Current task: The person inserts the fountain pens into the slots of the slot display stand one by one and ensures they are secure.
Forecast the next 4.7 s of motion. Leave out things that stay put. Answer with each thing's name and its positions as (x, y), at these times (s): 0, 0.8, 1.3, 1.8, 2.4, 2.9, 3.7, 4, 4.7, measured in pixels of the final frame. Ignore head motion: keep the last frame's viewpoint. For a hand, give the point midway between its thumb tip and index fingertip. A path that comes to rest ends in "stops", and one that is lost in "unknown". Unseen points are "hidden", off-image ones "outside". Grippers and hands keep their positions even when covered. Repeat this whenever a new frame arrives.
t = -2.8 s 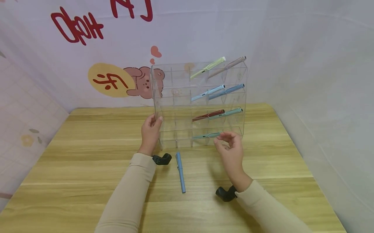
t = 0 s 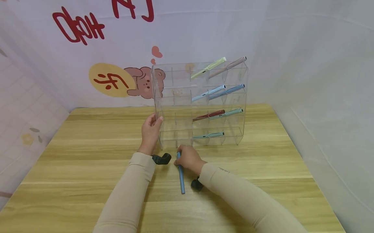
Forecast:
blue fountain pen: (181, 173) (184, 169) (187, 163) (192, 155) (210, 136) (229, 124) (232, 126) (230, 129) (226, 132)
right hand: (175, 160) (178, 153) (184, 145) (191, 135) (219, 121) (246, 114) (247, 121) (243, 125) (237, 129)

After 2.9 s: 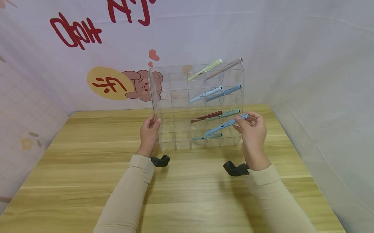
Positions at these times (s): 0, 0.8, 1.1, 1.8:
blue fountain pen: (227, 125) (230, 127) (227, 130) (224, 133)
right hand: (243, 115) (244, 122) (240, 125) (234, 130)

